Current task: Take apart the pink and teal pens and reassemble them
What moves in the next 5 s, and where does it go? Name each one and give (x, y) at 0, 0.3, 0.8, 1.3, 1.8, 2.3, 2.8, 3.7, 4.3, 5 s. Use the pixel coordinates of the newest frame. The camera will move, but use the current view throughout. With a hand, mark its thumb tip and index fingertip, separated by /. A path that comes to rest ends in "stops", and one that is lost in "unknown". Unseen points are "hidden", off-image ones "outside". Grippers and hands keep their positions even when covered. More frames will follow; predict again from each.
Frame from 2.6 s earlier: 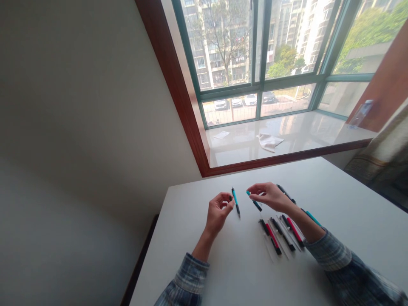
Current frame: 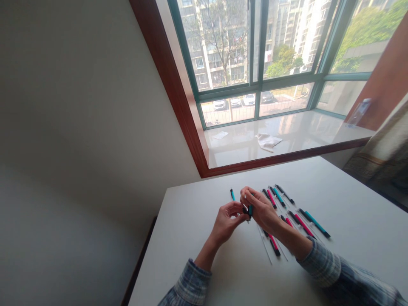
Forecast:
teal pen barrel with black grip: (250, 211) (250, 206) (243, 201) (242, 200) (241, 199) (241, 201) (240, 206) (237, 204) stops
left hand: (250, 215)/(248, 211) (250, 214)/(247, 211) (242, 208)/(240, 207) (240, 208)/(239, 205) (242, 206)/(239, 205) (242, 205)/(239, 202) stops
right hand: (246, 191)/(245, 201) (250, 186)/(247, 191) (249, 188)/(247, 187) (246, 191)/(243, 185) (242, 198)/(240, 190) (241, 200)/(238, 196) (240, 203)/(237, 199) (259, 203)/(259, 205) (262, 195)/(262, 198) (258, 195)/(256, 195)

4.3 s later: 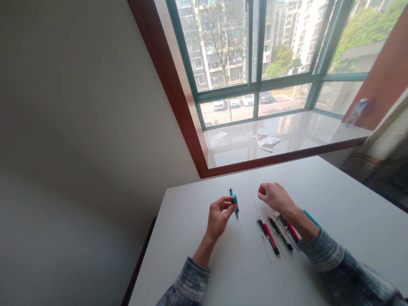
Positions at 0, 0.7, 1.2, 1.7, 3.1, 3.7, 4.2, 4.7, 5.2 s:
thin pen ink refill: (254, 201) (254, 201) (254, 201) (255, 201) (246, 200) (248, 187) (243, 191) (236, 195) (239, 193)
small pen spring: hidden hidden hidden hidden hidden (256, 202) (256, 202) (256, 200) (247, 196)
right hand: (261, 193)/(261, 196) (257, 194)/(255, 194) (256, 197)/(254, 197) (255, 196)/(252, 197) (247, 199)/(249, 202) (250, 183)/(247, 182) (245, 189)/(243, 188) (256, 196)/(257, 198) (248, 195)/(248, 197)

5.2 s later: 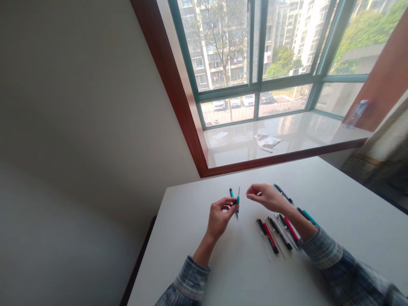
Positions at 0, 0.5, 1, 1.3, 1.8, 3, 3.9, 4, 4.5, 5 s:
small pen spring: (247, 196) (250, 183) (248, 187) (246, 192) hidden hidden hidden hidden hidden hidden
black pen top with clicker: hidden hidden hidden hidden hidden (262, 182) (256, 182) (254, 183) (251, 188) (246, 194)
right hand: (248, 195)/(248, 197) (252, 184)/(253, 181) (251, 187)/(252, 184) (247, 192)/(247, 188) (239, 206)/(239, 202) (260, 176)/(256, 175) (254, 183)/(254, 181) (253, 184)/(253, 183) (248, 190)/(247, 188) (244, 197)/(244, 194)

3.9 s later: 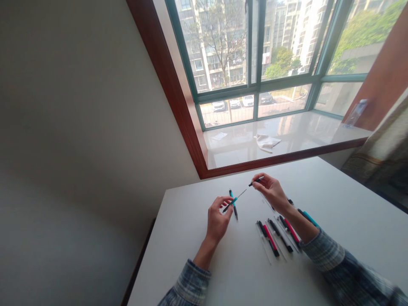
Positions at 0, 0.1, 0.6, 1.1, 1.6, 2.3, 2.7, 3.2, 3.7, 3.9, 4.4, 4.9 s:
black pen top with clicker: (255, 182) (254, 183) (250, 188) (245, 194) (244, 196) (243, 197) (245, 196) (246, 196) (244, 198) stops
right hand: (253, 183)/(253, 181) (252, 184)/(252, 183) (247, 190)/(246, 188) (243, 198)/(243, 195) (245, 194)/(246, 195) (245, 196)/(244, 195) (245, 199)/(244, 196) (245, 199)/(245, 198) (244, 199)/(246, 201) (245, 199)/(247, 201) (246, 200)/(246, 199) (244, 197)/(244, 197)

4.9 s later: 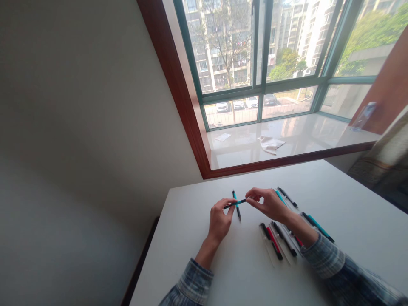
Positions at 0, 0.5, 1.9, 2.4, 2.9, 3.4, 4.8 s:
teal pen barrel with black grip: (236, 203) (235, 184) (237, 208) stops
black pen top with clicker: (245, 200) (246, 188) (241, 215) stops
black pen grip section: hidden hidden (265, 196) (265, 196) (265, 196) (265, 196) (238, 203)
left hand: (234, 205)/(239, 200) (224, 198)/(224, 190) (226, 201)/(229, 197) (225, 203)/(229, 199) (225, 203)/(229, 199) (226, 204)/(229, 200) (241, 206)/(239, 205)
right hand: (248, 199)/(247, 199) (252, 191)/(246, 188) (244, 218)/(238, 215) (266, 194)/(256, 186) (270, 201)/(258, 188) (267, 200)/(260, 190) (247, 203)/(242, 196)

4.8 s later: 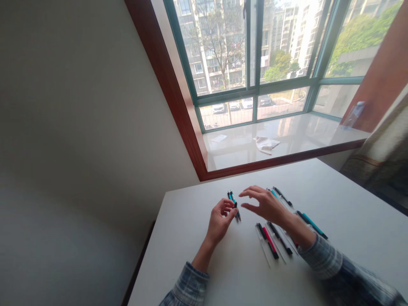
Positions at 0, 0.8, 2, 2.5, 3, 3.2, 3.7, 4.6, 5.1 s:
small silver pen tip: hidden (260, 195) (260, 195) (260, 195) (249, 192) (242, 200) (241, 204) stops
right hand: (244, 205)/(239, 198) (265, 198)/(262, 198) (265, 194)/(264, 195) (264, 193)/(263, 194) (251, 193)/(249, 193) (243, 201)/(242, 199) (241, 206)/(240, 203) (242, 206)/(243, 210) (242, 207)/(243, 210)

